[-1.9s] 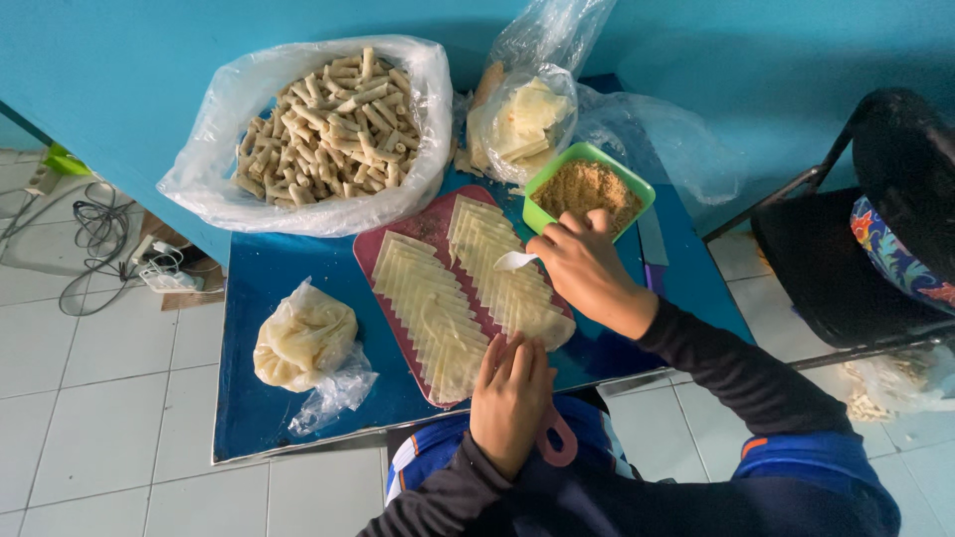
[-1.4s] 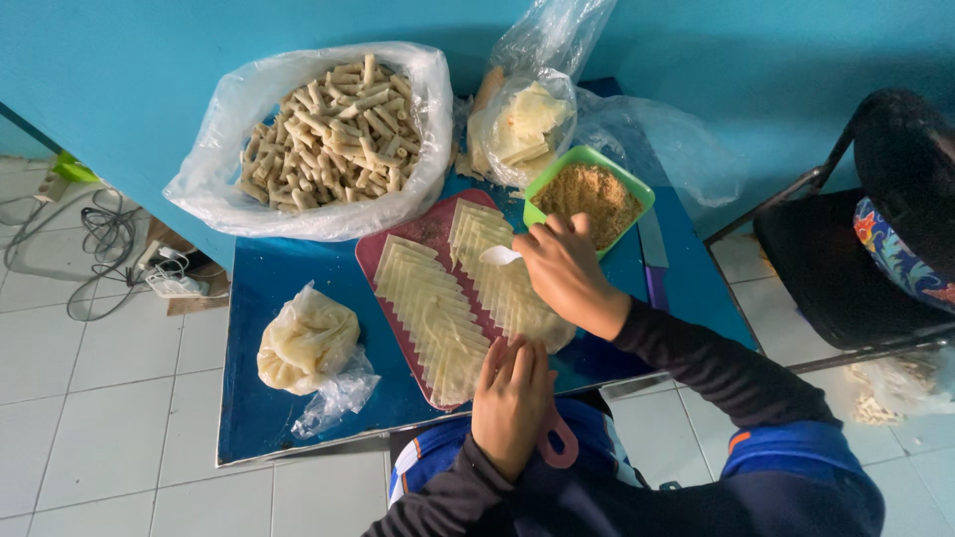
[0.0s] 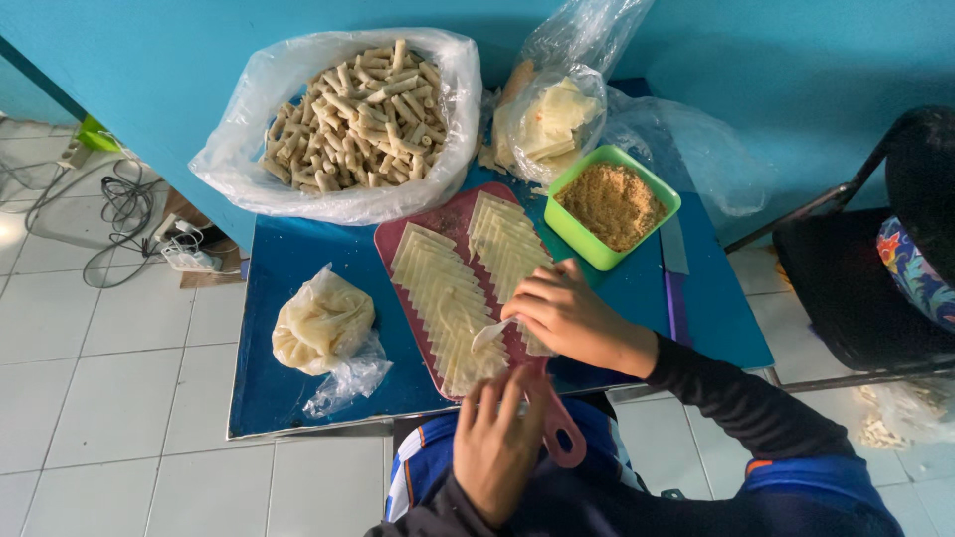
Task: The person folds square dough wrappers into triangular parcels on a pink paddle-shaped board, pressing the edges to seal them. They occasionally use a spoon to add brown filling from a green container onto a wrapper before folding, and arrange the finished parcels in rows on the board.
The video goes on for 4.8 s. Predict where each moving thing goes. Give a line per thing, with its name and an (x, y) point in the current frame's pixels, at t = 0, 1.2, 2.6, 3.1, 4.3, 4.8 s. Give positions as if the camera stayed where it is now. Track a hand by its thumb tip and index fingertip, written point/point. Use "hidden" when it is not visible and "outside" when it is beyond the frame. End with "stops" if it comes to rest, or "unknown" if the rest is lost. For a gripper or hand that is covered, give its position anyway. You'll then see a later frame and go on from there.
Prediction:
white plastic spoon: (498, 328) (472, 292) (464, 251) (456, 251) (451, 230) (443, 215)
left hand: (534, 413)/(532, 375) (508, 398)/(490, 361) (507, 387)/(490, 363) stops
right hand: (516, 320)/(508, 318) (504, 300)/(485, 285) (478, 246)/(476, 243) (472, 244)/(466, 245) (466, 223)/(460, 224) (467, 214)/(455, 212)

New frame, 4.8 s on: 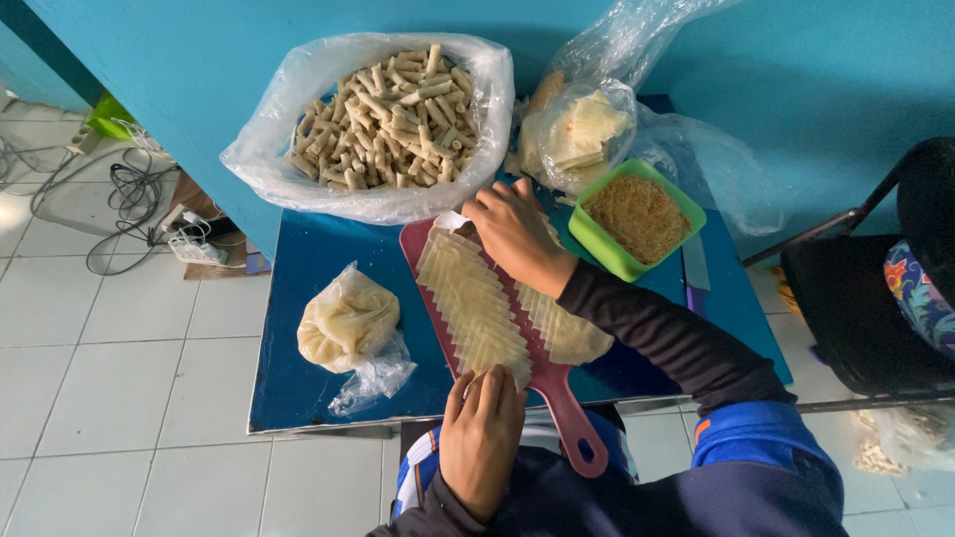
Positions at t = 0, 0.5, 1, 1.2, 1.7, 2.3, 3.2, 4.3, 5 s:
white plastic spoon: (460, 219) (543, 222) (538, 260) (552, 260) (546, 253) (535, 217) (532, 228) (528, 204) (524, 202)
left hand: (519, 397)/(505, 369) (523, 399)/(511, 367) (518, 401)/(501, 372) (515, 403)/(498, 374) (542, 370)/(528, 331) (545, 363)/(529, 318) (548, 365)/(531, 319) stops
right hand: (483, 220)/(472, 217) (558, 220)/(556, 216) (561, 272)/(547, 256) (579, 271)/(562, 256) (570, 253)/(553, 246) (560, 222)/(544, 211) (558, 240)/(543, 222) (539, 196)/(540, 200) (536, 193)/(531, 199)

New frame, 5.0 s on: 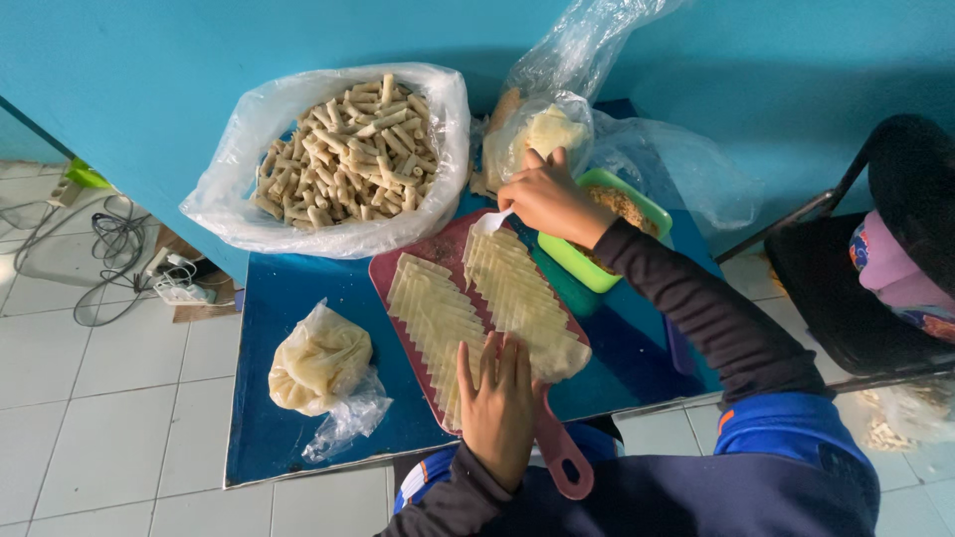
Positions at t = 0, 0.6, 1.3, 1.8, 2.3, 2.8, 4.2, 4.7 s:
white plastic spoon: (501, 216) (498, 215) (513, 229) (504, 222) (507, 211) (471, 350) (433, 248) (458, 270)
left hand: (542, 384)/(518, 340) (542, 384)/(520, 339) (539, 379)/(518, 342) (541, 381)/(521, 339) (546, 389)/(524, 348) (507, 420)/(485, 387) (475, 423)/(470, 399) (474, 418)/(471, 395)
right hand: (512, 206)/(509, 213) (512, 203)/(510, 210) (525, 219)/(524, 225) (517, 212)/(516, 217) (518, 201)/(516, 207) (488, 342)/(482, 341) (452, 244)/(442, 245) (476, 263)/(470, 267)

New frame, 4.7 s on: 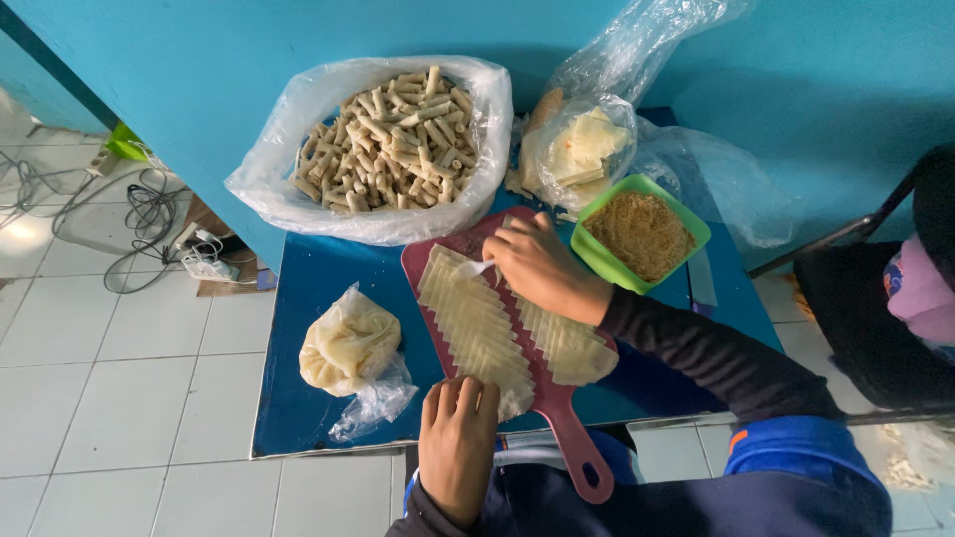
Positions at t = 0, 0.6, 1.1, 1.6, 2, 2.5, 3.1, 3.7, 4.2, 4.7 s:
white plastic spoon: (482, 265) (453, 259) (492, 282) (491, 315) (510, 242) (624, 331) (678, 326) (666, 332) (392, 286) (365, 277)
left hand: (488, 413)/(487, 390) (488, 413)/(487, 392) (488, 429)/(487, 390) (491, 426)/(480, 387) (499, 429)/(480, 390) (475, 420)/(468, 393) (459, 407)/(448, 390) (461, 415)/(456, 393) (473, 426)/(472, 402) (481, 422)/(478, 399)
right hand: (500, 260)/(494, 263) (476, 258)/(464, 254) (514, 284)/(508, 280) (506, 315)/(499, 310) (532, 246)/(540, 246) (638, 353)/(639, 344) (679, 347)/(683, 358) (658, 354)/(666, 361) (405, 300)/(403, 285) (381, 292)/(381, 278)

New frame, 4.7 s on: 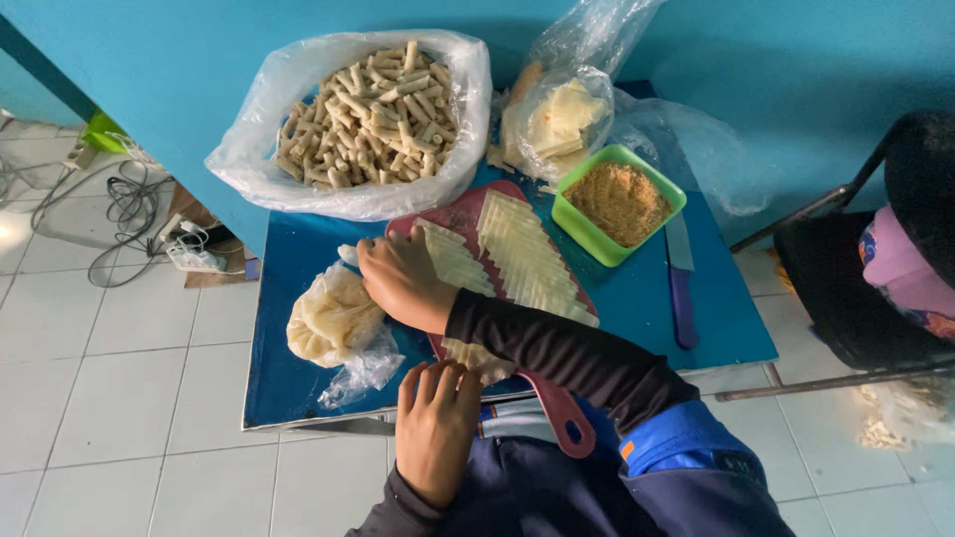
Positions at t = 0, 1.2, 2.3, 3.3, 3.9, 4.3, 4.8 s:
left hand: (472, 394)/(468, 372) (515, 363)/(510, 341) (529, 349)/(519, 347) (532, 355)/(520, 334) (527, 353)/(515, 334) (523, 348)/(512, 345) (523, 350)/(513, 344)
right hand: (369, 273)/(369, 259) (598, 223)/(604, 224) (550, 338)/(553, 329) (600, 240)/(604, 238) (548, 335)/(545, 323) (549, 343)/(546, 334) (579, 327)/(575, 315)

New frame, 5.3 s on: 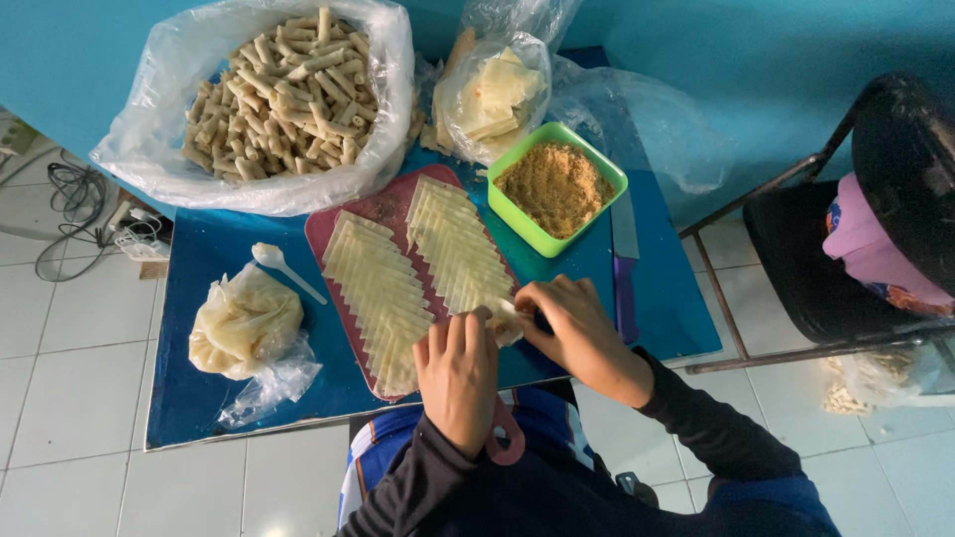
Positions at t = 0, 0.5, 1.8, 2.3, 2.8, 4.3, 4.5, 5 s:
square dough wrapper: (501, 322) (503, 325) (500, 326) (497, 323) (492, 324) (490, 312) (487, 309) (480, 275)
left hand: (488, 336)/(484, 312) (496, 340)/(492, 308) (487, 338)/(482, 320) (489, 341)/(484, 319) (484, 334)/(480, 317) (476, 317)/(466, 296) (469, 314)/(462, 291) (474, 314)/(453, 273)
right hand: (519, 325)/(520, 310) (512, 329)/(513, 307) (511, 331)/(507, 310) (508, 338)/(504, 321) (507, 327)/(506, 315) (498, 302)/(491, 291) (504, 303)/(495, 294) (490, 285)/(483, 262)

